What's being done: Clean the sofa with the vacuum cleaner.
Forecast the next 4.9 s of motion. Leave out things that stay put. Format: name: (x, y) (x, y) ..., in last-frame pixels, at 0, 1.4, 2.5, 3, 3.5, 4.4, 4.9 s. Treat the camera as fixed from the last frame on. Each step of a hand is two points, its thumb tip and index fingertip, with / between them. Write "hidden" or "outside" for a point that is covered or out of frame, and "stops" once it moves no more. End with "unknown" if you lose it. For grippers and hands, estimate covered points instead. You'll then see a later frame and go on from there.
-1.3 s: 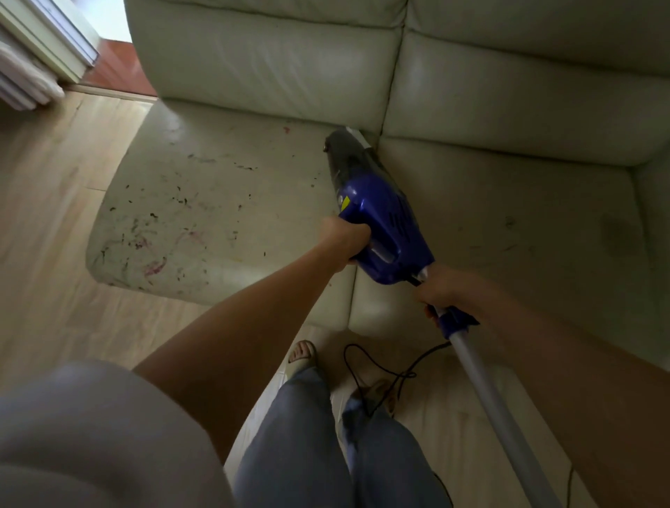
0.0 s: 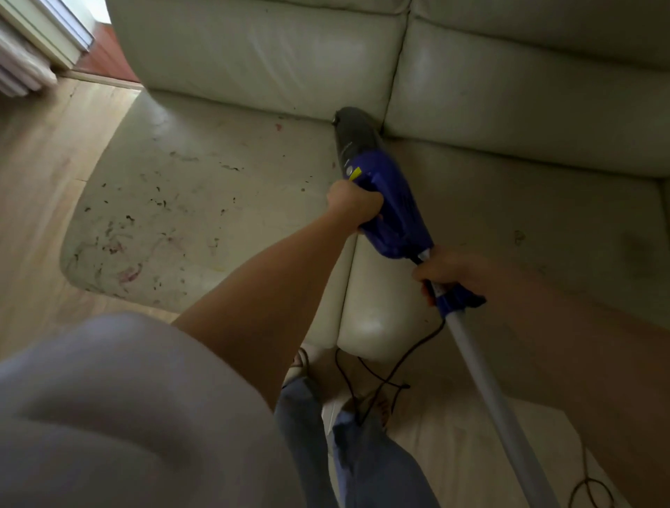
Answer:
blue corded stick vacuum cleaner: (389, 203) (339, 275) (348, 225) (338, 273) (330, 344) (339, 242) (318, 377)
left hand: (375, 204)/(362, 200) (323, 273)/(323, 267) unknown
right hand: (418, 276)/(418, 278) (347, 394)/(337, 399) (309, 314)/(314, 327) (291, 377)/(300, 383) (298, 446)/(298, 477) (308, 323)/(306, 340) (274, 473)/(277, 505)

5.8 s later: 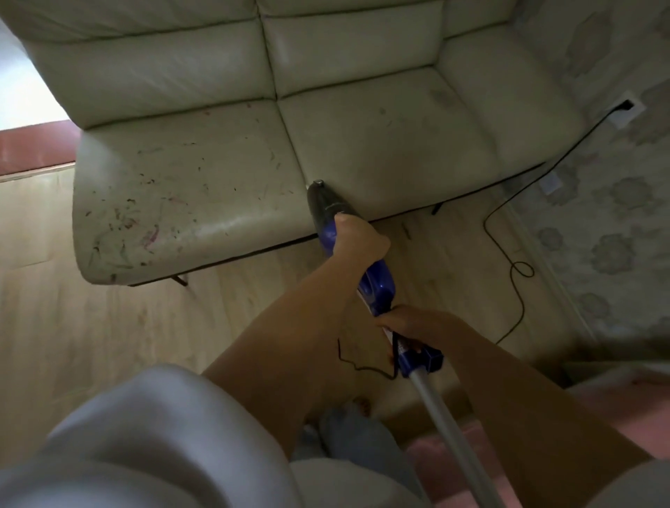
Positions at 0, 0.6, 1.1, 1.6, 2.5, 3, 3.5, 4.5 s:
blue corded stick vacuum cleaner: (357, 248) (328, 237) (344, 211) (331, 174) (300, 106) (290, 94) (298, 103) outside
left hand: (376, 239)/(346, 217) (328, 215)/(319, 217) (357, 203)/(333, 194) (338, 169)/(316, 164) (305, 100)/(288, 99) (294, 88)/(278, 91) (295, 100)/(283, 109) outside
right hand: (370, 325)/(380, 335) (333, 306)/(344, 315) (352, 271)/(361, 274) (341, 231)/(350, 231) (307, 156)/(311, 154) (300, 139)/(303, 145) (324, 152)/(325, 152) (328, 60)/(341, 81)

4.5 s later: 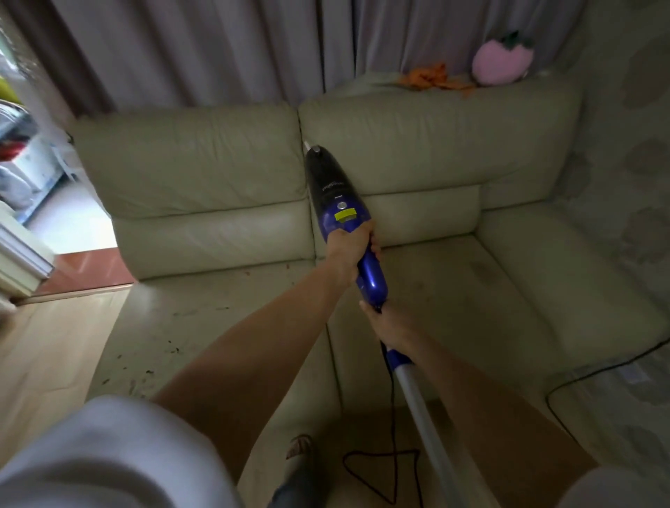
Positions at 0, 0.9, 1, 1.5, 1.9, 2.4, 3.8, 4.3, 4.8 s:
blue corded stick vacuum cleaner: (353, 230) (320, 181) (324, 185) (336, 211) (335, 230) (335, 258) (352, 290) (338, 270) (341, 298)
left hand: (375, 229)/(371, 234) (336, 180)/(332, 182) (340, 187)/(337, 188) (353, 213)/(349, 213) (352, 233)/(348, 235) (350, 262)/(346, 264) (366, 297)/(368, 301) (354, 275)/(353, 280) (355, 305)/(355, 308)
right hand: (360, 300)/(373, 325) (327, 242)/(334, 258) (330, 247)/(338, 263) (338, 272)/(346, 289) (341, 291)/(349, 308) (346, 316)/(355, 333) (357, 354)/(366, 372) (342, 328)/(352, 346) (347, 357)/(355, 376)

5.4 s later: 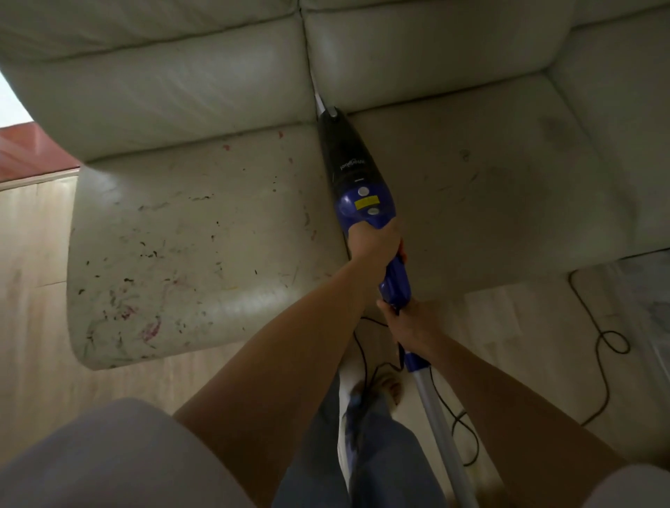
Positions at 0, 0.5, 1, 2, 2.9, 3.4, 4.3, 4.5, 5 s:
blue corded stick vacuum cleaner: (373, 222) (381, 215) outside outside (338, 131) (345, 154) (359, 217) (360, 233) (354, 243)
left hand: (396, 231)/(395, 236) (407, 228)/(407, 235) outside outside (364, 140)/(363, 150) (369, 164)/(368, 171) (381, 227)/(381, 237) (381, 245)/(380, 252) (372, 251)/(370, 256)
right hand: (377, 299)/(393, 323) (389, 301)/(404, 330) (382, 131)/(402, 168) (330, 118)/(338, 142) (346, 225)/(358, 248) (358, 238)/(368, 264) (366, 291)/(376, 315) (368, 308)/(377, 328) (369, 317)/(379, 340)

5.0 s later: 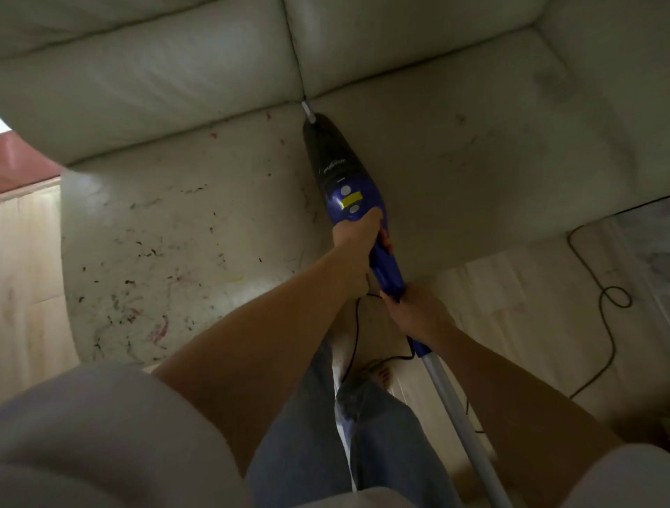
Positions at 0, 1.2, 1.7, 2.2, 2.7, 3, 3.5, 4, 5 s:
blue corded stick vacuum cleaner: (362, 217) (458, 12) outside outside outside outside outside outside outside
left hand: (382, 222)/(380, 228) (463, 6)/(470, 8) outside/(519, 1) outside outside outside outside outside outside
right hand: (384, 291)/(397, 312) (558, 92)/(547, 103) (629, 18)/(647, 26) outside outside outside outside outside outside

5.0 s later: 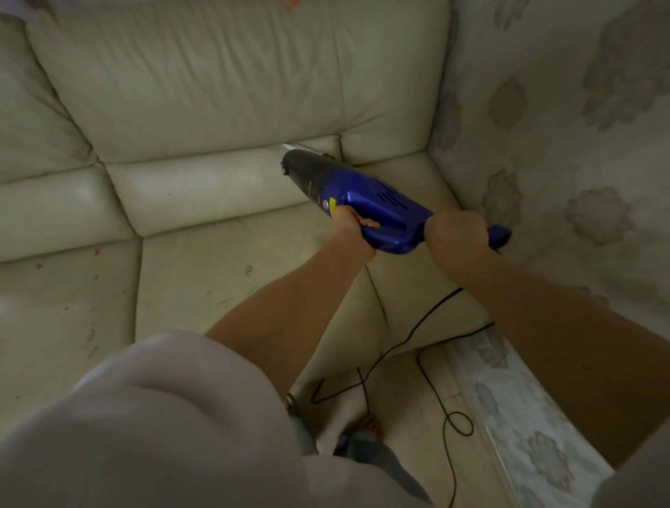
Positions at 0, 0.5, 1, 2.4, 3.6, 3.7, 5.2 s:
blue corded stick vacuum cleaner: (366, 204) (412, 201) (434, 212) (145, 203) (302, 192) (320, 192) (429, 194)
left hand: (366, 217)/(365, 213) (411, 218)/(408, 212) (432, 222)/(424, 222) (146, 212)/(131, 216) (305, 203)/(298, 203) (324, 203)/(317, 203) (429, 201)/(425, 202)
right hand: (449, 232)/(443, 236) (496, 240)/(489, 240) (510, 257)/(509, 271) (237, 212)/(233, 214) (387, 212)/(381, 211) (406, 213)/(399, 213) (512, 225)/(502, 225)

